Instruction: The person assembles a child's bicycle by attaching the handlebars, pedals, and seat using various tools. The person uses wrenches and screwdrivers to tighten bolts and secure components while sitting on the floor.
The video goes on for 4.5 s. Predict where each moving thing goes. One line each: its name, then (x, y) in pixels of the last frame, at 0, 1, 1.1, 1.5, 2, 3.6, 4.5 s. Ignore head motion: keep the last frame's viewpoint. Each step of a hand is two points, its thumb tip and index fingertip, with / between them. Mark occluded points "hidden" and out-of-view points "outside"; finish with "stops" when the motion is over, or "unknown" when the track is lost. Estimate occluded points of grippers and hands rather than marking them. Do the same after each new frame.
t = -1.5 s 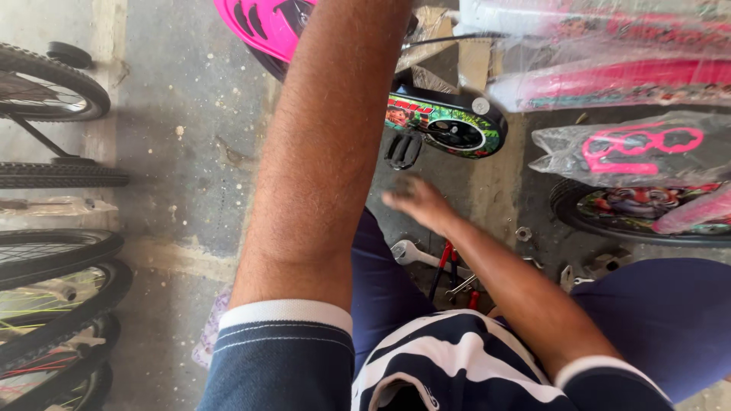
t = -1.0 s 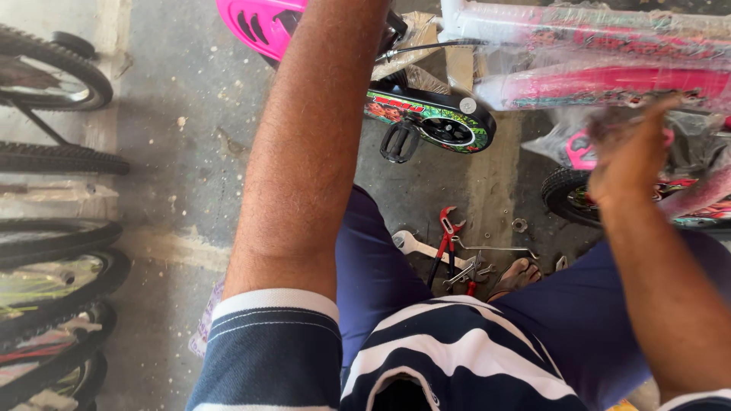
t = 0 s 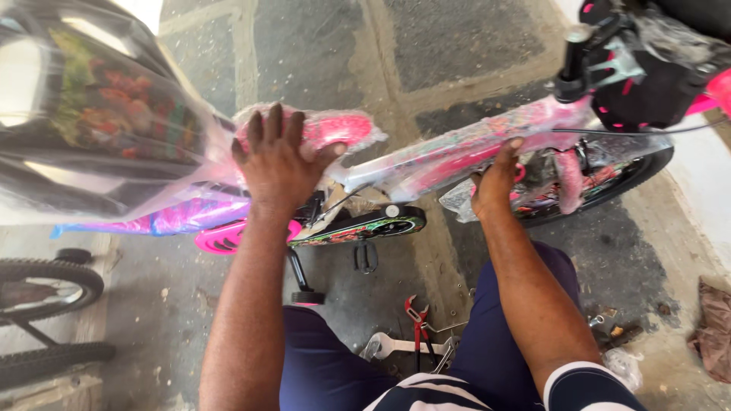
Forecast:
pink child's bicycle: (388, 177) (404, 175) (407, 177) (386, 174) stops
left hand: (344, 147)/(299, 116) (333, 138)/(290, 110) (334, 139)/(290, 111) (320, 149)/(286, 124) (344, 217)/(314, 203) (242, 336)/(239, 331) (257, 359)/(239, 356)
right hand: (519, 144)/(508, 139) (721, 156)/outside (722, 156)/outside (696, 224)/outside (542, 372)/(549, 365) unknown

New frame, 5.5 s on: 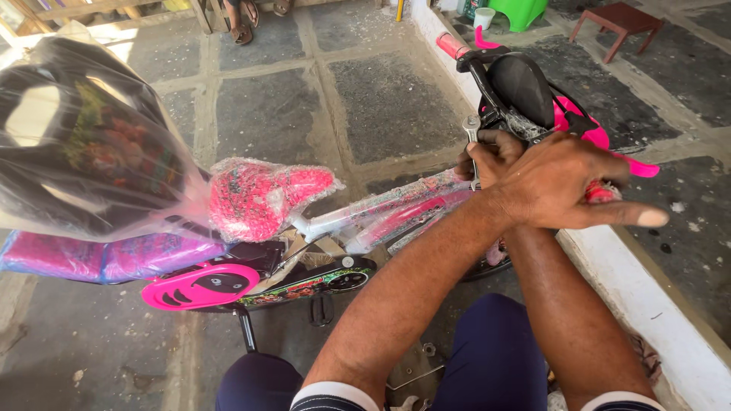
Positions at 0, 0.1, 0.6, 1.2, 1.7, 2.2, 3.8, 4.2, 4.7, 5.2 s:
small open-ended wrench: (474, 154) (473, 153) (455, 156) (443, 155) (475, 151) (473, 141) (444, 155) (393, 180) stops
left hand: (649, 225)/(637, 178) (646, 223)/(631, 174) (652, 210)/(628, 180) (658, 213)/(643, 171) (653, 220)/(644, 177) (660, 219)/(648, 184) (530, 229)/(527, 193) (208, 226)/(201, 232) (194, 223)/(161, 222) (110, 207)/(84, 209)
right hand: (472, 141)/(470, 138) (469, 141)/(466, 140) (455, 125)/(451, 141) (447, 139)/(429, 150) (466, 144)/(450, 146) (469, 140)/(461, 142) (429, 154)/(429, 155) (392, 189)/(399, 183) (397, 187)/(406, 184) (402, 194)/(407, 189)

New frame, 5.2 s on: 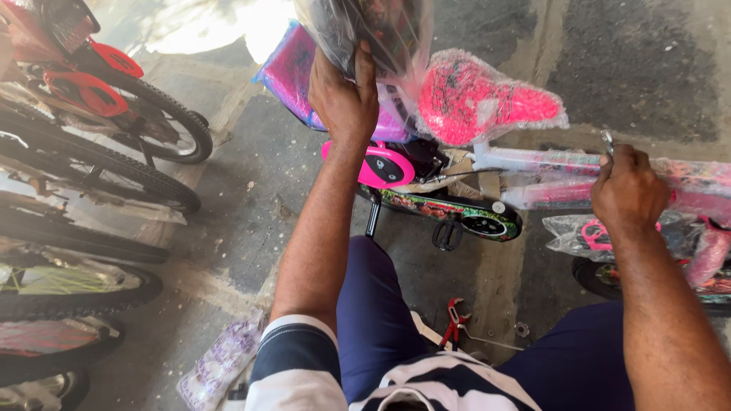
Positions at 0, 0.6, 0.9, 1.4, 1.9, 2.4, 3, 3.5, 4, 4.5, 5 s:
pink child's bicycle: (520, 177) (525, 178) (529, 173) (536, 169) (540, 166) (537, 167) (534, 161) (549, 170) (535, 167) (520, 175) (518, 176)
small open-ended wrench: (609, 147) (606, 155) (518, 198) (507, 172) (507, 170) (494, 176) (505, 157) (508, 138) (501, 161) (482, 233) (476, 229)
left hand: (363, 46)/(341, 39) (413, 117)/(385, 91) (446, 142)/(403, 119) (497, 132)/(489, 77) (494, 105)/(482, 77) (502, 102)/(481, 75) (498, 101)/(480, 74) (482, 154)/(476, 73) (471, 152)/(482, 81) (473, 146)/(491, 103) (489, 154)/(490, 101)
right hand: (606, 164)/(617, 162) (602, 166)/(609, 160) (531, 200)/(530, 204) (509, 175)/(510, 169) (506, 173)/(508, 172) (496, 180)/(498, 174) (510, 164)/(512, 159) (508, 142)/(509, 137) (500, 164)/(503, 161) (486, 235)/(488, 230) (480, 234)/(482, 231)

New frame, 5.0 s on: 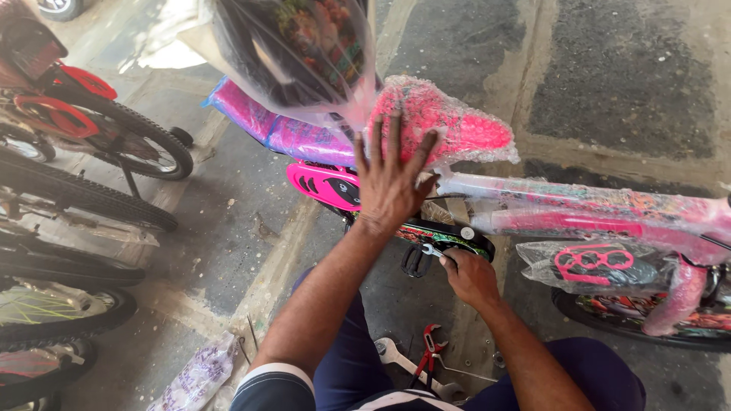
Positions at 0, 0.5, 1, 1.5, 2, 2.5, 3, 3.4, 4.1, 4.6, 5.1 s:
pink child's bicycle: (482, 202) (469, 190) stops
small open-ended wrench: (439, 255) (446, 274) (439, 337) (429, 332) (428, 333) hidden hidden hidden hidden hidden hidden
white water bottle with black cap: hidden hidden outside outside outside outside outside outside (240, 368) (284, 314) (513, 332)
bent black wire: (248, 342) (248, 342) (248, 342) (248, 342) (248, 342) (241, 325) (284, 330) (284, 330) (284, 330) hidden hidden
left hand: (439, 182)/(433, 131) (433, 231)/(440, 199) (332, 260)/(321, 243) (325, 387)/(327, 378) (291, 400)/(291, 386) (271, 359)/(250, 344) (252, 363)/(230, 355) (254, 374)/(253, 376) unknown
right hand: (442, 259)/(445, 256) (452, 281)/(455, 279) (456, 339)/(456, 340) (447, 337)/(447, 338) (443, 334)/(436, 331) (442, 332)/(443, 321) (449, 328)/(451, 319) (450, 333)/(446, 324) (428, 337)/(427, 334) (365, 343)/(380, 297) (484, 325)/(524, 310)

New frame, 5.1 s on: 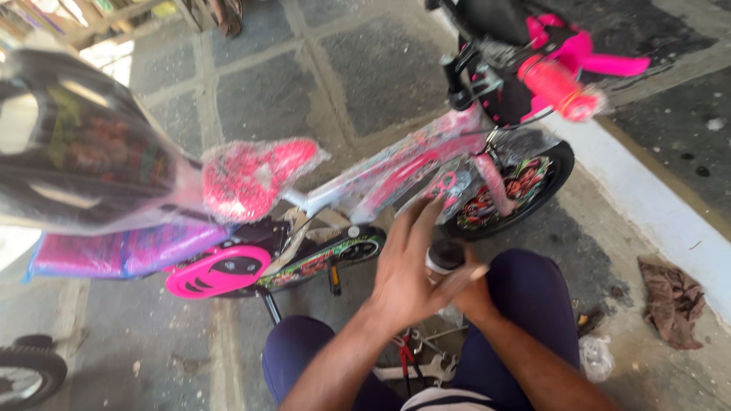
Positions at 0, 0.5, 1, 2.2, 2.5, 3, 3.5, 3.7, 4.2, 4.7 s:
pink child's bicycle: (348, 196) (382, 176) (376, 185) (302, 234) (303, 228) (293, 225) (289, 219) (289, 219) (296, 210) (300, 211)
white water bottle with black cap: (443, 263) (446, 300) (446, 273) (475, 294) (479, 300) (515, 258) (483, 80) (467, 84) (440, 115) (439, 133)
left hand: (478, 272)/(434, 197) (602, 95)/(594, 72) (526, 155)/(495, 142) (257, 244)/(239, 244) (251, 241)/(231, 235) (252, 240)/(226, 231) (407, 294)/(391, 284) (404, 285)/(390, 273) (422, 179)/(378, 166) (418, 178)/(393, 160)
right hand: (425, 275)/(441, 242) (420, 289)/(420, 261) (437, 292)/(439, 247) (474, 314)/(459, 267) (479, 320)/(463, 274) (510, 284)/(511, 230) (482, 112)/(517, 54) (489, 109)/(498, 81) (473, 127)/(470, 109) (424, 135)/(416, 118)

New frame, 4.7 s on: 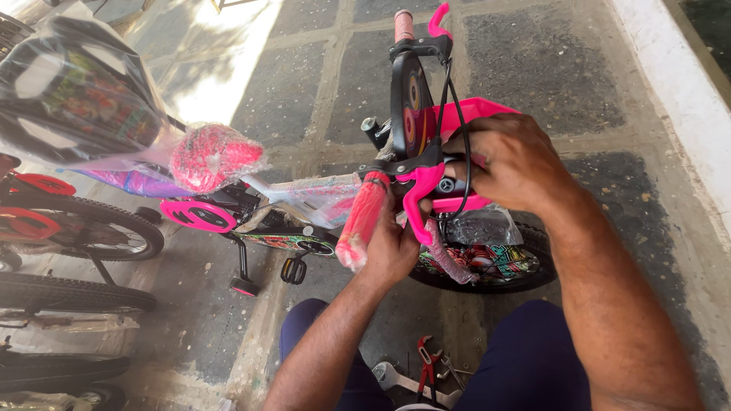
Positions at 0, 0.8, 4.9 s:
pink child's bicycle: (306, 201) (317, 216) (361, 194)
white water bottle with black cap: (452, 177) (470, 176) hidden
left hand: (430, 213)/(415, 185) (406, 236)/(385, 204) (272, 180)/(259, 160)
right hand: (444, 173)/(446, 152) (522, 236)/(533, 228) (400, 393)/(404, 387)

